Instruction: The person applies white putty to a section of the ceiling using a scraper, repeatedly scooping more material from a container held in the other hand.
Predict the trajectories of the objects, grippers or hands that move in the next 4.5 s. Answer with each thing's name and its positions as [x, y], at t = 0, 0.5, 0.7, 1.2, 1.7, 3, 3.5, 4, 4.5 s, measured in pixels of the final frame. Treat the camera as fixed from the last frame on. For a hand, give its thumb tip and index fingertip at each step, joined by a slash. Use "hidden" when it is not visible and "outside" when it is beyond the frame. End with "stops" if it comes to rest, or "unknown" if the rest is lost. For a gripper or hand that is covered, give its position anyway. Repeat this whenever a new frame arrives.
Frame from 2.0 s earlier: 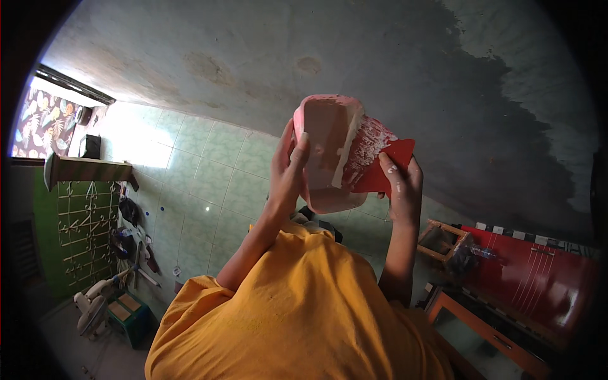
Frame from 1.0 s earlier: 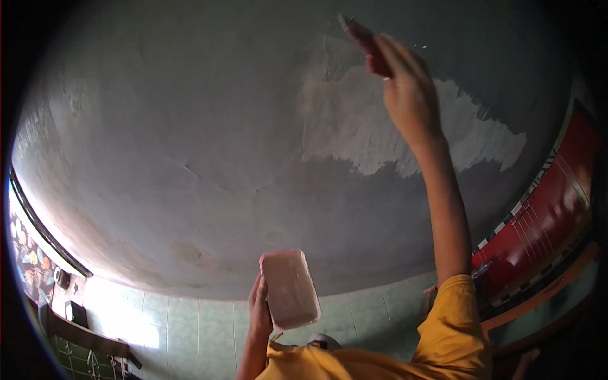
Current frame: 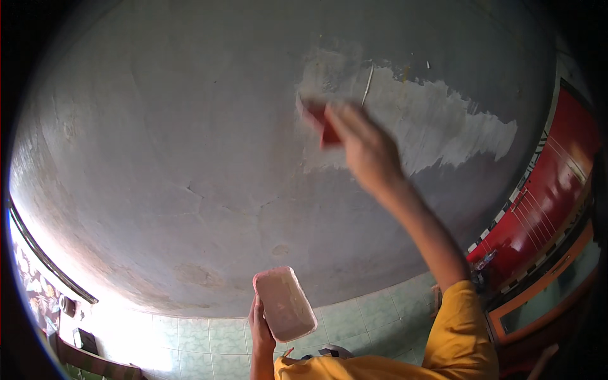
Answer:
pink plastic putty container: [285, 304] [288, 305] [294, 304] [298, 305] [287, 305] [295, 309] [323, 304] [340, 297] [342, 295]
red plastic scraper: [329, 121] [343, 146] [348, 85] [327, 82] [319, 89] [357, 180] [374, 174] [397, 140] [400, 141]
left hand: [257, 297]/[266, 287] [260, 298]/[270, 288] [266, 295]/[275, 287] [269, 298]/[279, 291] [258, 299]/[269, 291] [266, 300]/[279, 295] [293, 299]/[306, 291] [314, 295]/[320, 284] [316, 292]/[323, 282]
right hand: [345, 128]/[331, 105] [356, 149]/[346, 127] [359, 100]/[348, 73] [339, 94]/[324, 70] [328, 104]/[318, 78] [370, 186]/[357, 167] [387, 178]/[375, 162] [404, 147]/[398, 129] [410, 147]/[401, 131]

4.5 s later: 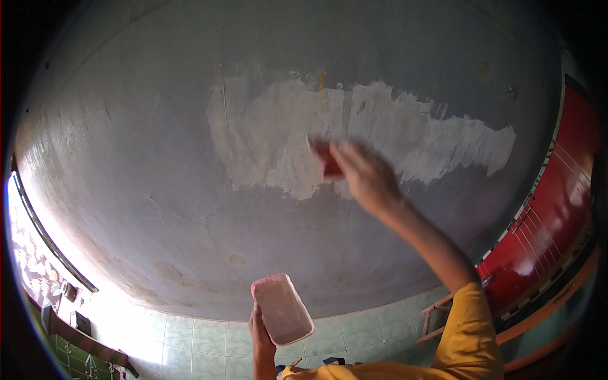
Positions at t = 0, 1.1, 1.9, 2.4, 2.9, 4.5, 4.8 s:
pink plastic putty container: [282, 310] [235, 311] [222, 310] [218, 310] [220, 311] [238, 317] [235, 314]
red plastic scraper: [333, 156] [275, 176] [242, 161] [246, 108] [273, 112] [308, 299] [285, 286]
left hand: [253, 302]/[267, 294] [209, 301]/[223, 297] [196, 298]/[211, 294] [192, 299]/[206, 295] [194, 299]/[210, 297] [211, 300]/[219, 292] [224, 296]/[218, 285]
right hand: [348, 162]/[335, 144] [292, 185]/[271, 167] [250, 168]/[239, 148] [260, 113]/[239, 96] [288, 122]/[273, 102] [311, 304]/[308, 295] [288, 280]/[290, 269]

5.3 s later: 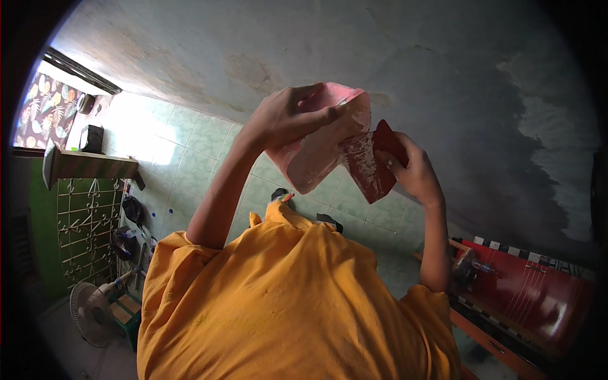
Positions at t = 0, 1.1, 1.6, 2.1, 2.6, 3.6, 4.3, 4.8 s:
pink plastic putty container: [319, 137] [298, 112] [320, 160] [315, 170] [303, 170] [304, 177] [294, 176] [289, 163]
red plastic scraper: [373, 161] [325, 181] hidden [526, 26] [513, 32] [481, 63] [547, 44] [541, 54]
left hand: [343, 112]/[324, 92] [290, 80]/[293, 82] [306, 130]/[313, 126] [302, 142]/[309, 136] [287, 141]/[295, 136] [288, 150]/[295, 144] [279, 147]/[289, 143] [273, 132]/[285, 129]
right hand: [381, 152]/[384, 135] [336, 172]/[321, 161] unknown

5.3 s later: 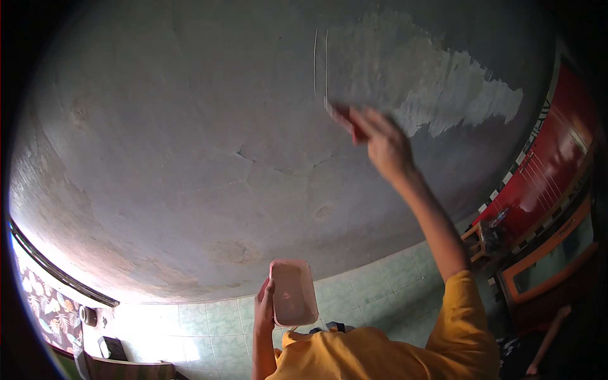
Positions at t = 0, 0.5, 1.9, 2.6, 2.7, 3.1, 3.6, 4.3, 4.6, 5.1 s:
red plastic scraper: [351, 121] [333, 132] [332, 82] [324, 182] [324, 168] [323, 192] [316, 176] [307, 117] [311, 176] [303, 169]
left hand: [269, 278]/[276, 272] [262, 279]/[271, 273] [270, 279]/[276, 272] [267, 279]/[274, 273] [266, 280]/[272, 273] [266, 282]/[273, 276] [265, 282]/[273, 277] [258, 283]/[270, 277] stops
right hand: [367, 128]/[356, 109] [352, 138]/[333, 120] [349, 89]/[332, 70] [334, 183]/[321, 166] [337, 173]/[323, 157] [330, 193]/[315, 179] [320, 184]/[309, 170] [324, 131]/[306, 112] [318, 182]/[305, 169] [311, 176]/[297, 162]

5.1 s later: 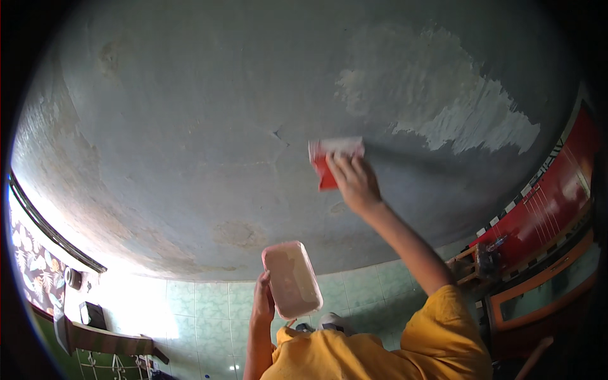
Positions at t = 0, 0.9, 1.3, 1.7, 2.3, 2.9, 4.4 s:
pink plastic putty container: [292, 280] [314, 279] [321, 281] [346, 289] [337, 287] [288, 254] [276, 264]
red plastic scraper: [334, 161] [361, 251] [374, 277] [390, 255] [377, 281] [346, 238] [353, 121]
left hand: [265, 271]/[278, 265] [286, 261]/[294, 260] [293, 264]/[302, 260] [346, 268]/[323, 267] [342, 262]/[320, 263] [268, 238]/[271, 239] [254, 245]/[264, 245]
right hand: [341, 169]/[330, 153] [370, 254]/[366, 242] [385, 280]/[378, 274] [393, 245]/[394, 236] [375, 271]/[372, 261] [354, 231]/[346, 223] [360, 132]/[353, 111]

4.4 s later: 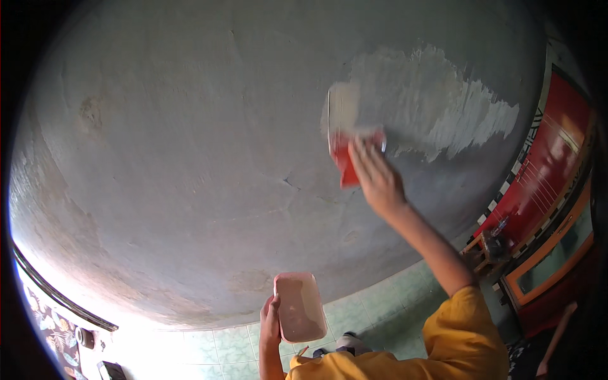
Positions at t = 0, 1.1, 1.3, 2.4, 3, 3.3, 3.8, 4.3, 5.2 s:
pink plastic putty container: [299, 307] [295, 311] [297, 306] [300, 313] [299, 314] [302, 317] [300, 317] [304, 316] [308, 316]
red plastic scraper: [354, 155] [339, 176] [350, 81] [335, 132] [339, 222] [359, 111] [363, 127] [373, 123] [379, 87]
left hand: [274, 294]/[282, 291] [270, 298]/[278, 294] [272, 293]/[280, 289] [274, 300]/[281, 296] [275, 302]/[282, 299] [277, 303]/[284, 300] [276, 303]/[285, 302] [279, 302]/[288, 301] [285, 301]/[292, 300]
right hand: [363, 164]/[353, 145] [357, 176]/[341, 160] [365, 102]/[352, 74] [350, 138]/[334, 116] [351, 221]/[342, 204] [373, 131]/[363, 105] [372, 150]/[362, 126] [379, 144]/[373, 120] [394, 103]/[385, 75]

